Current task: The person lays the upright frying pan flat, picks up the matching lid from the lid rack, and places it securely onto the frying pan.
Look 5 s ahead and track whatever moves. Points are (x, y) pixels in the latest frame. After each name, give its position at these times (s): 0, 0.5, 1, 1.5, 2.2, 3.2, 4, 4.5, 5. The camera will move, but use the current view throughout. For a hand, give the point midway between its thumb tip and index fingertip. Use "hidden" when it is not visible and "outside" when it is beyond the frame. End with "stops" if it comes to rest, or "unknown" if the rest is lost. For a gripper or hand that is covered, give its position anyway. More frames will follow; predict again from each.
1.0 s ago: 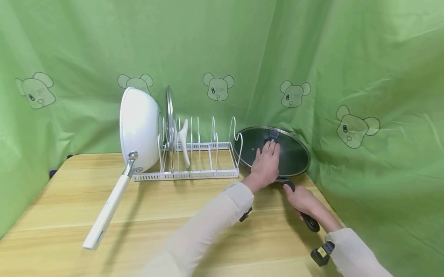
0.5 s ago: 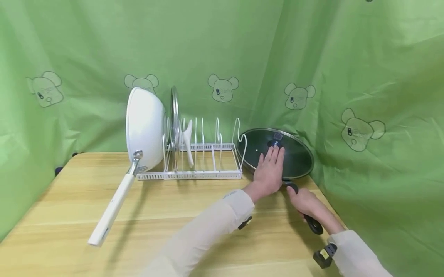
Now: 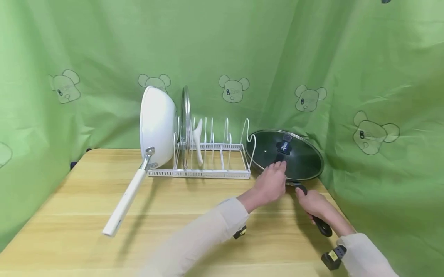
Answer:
left hand: (293, 168) (263, 157) (242, 150) (216, 138) (200, 139) (182, 152) (154, 172) (157, 180) (156, 182)
right hand: (309, 199) (309, 200) (309, 199) (309, 199) (307, 180) (265, 167) (266, 169) (268, 171) (268, 173)

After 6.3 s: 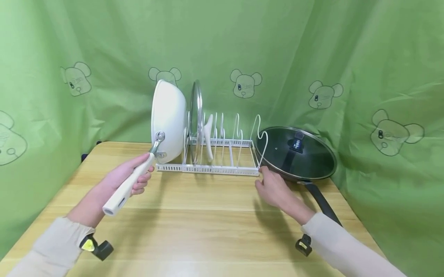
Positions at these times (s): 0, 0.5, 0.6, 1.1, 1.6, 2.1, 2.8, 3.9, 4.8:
left hand: (163, 161) (166, 164) (166, 164) (167, 169) stops
right hand: (269, 174) (262, 172) (259, 171) (237, 159) (221, 151) (220, 154) (221, 154) (222, 135) (219, 136)

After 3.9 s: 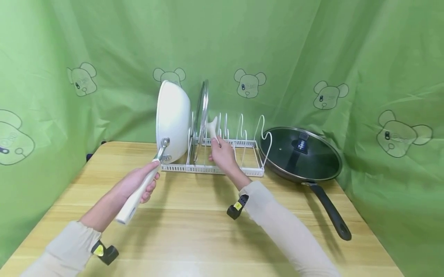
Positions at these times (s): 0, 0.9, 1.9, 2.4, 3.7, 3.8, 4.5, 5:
white frying pan: (173, 122) (173, 122) (174, 122) (173, 122) (169, 100) (168, 98) (155, 78) (146, 64)
left hand: (172, 169) (171, 169) (172, 172) (172, 174) (164, 169) (162, 168) (152, 156) (143, 151)

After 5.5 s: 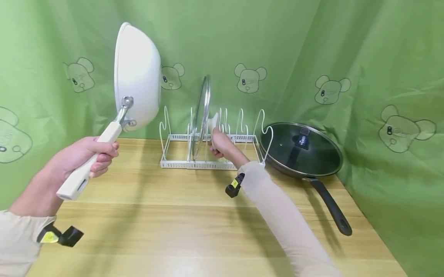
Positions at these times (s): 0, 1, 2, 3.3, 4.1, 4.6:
white frying pan: (137, 76) (138, 122) (131, 133) (125, 143) stops
left hand: (130, 153) (124, 172) (124, 179) (121, 198) (124, 188) (135, 184)

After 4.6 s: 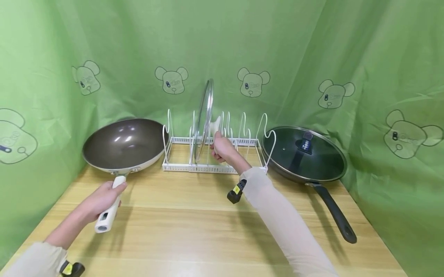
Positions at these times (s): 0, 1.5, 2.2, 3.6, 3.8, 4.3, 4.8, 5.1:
glass lid with white handle: (205, 121) (205, 121) (205, 121) (205, 121) (204, 120) (204, 118) (204, 110) (202, 103)
right hand: (224, 140) (223, 134) (222, 134) (222, 132) (222, 131) (222, 125) (222, 119) (222, 111)

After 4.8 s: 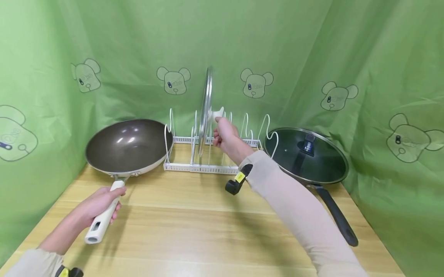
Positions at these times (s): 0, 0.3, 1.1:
glass lid with white handle: (207, 111) (206, 104) (165, 97)
right hand: (225, 119) (225, 112) (200, 103)

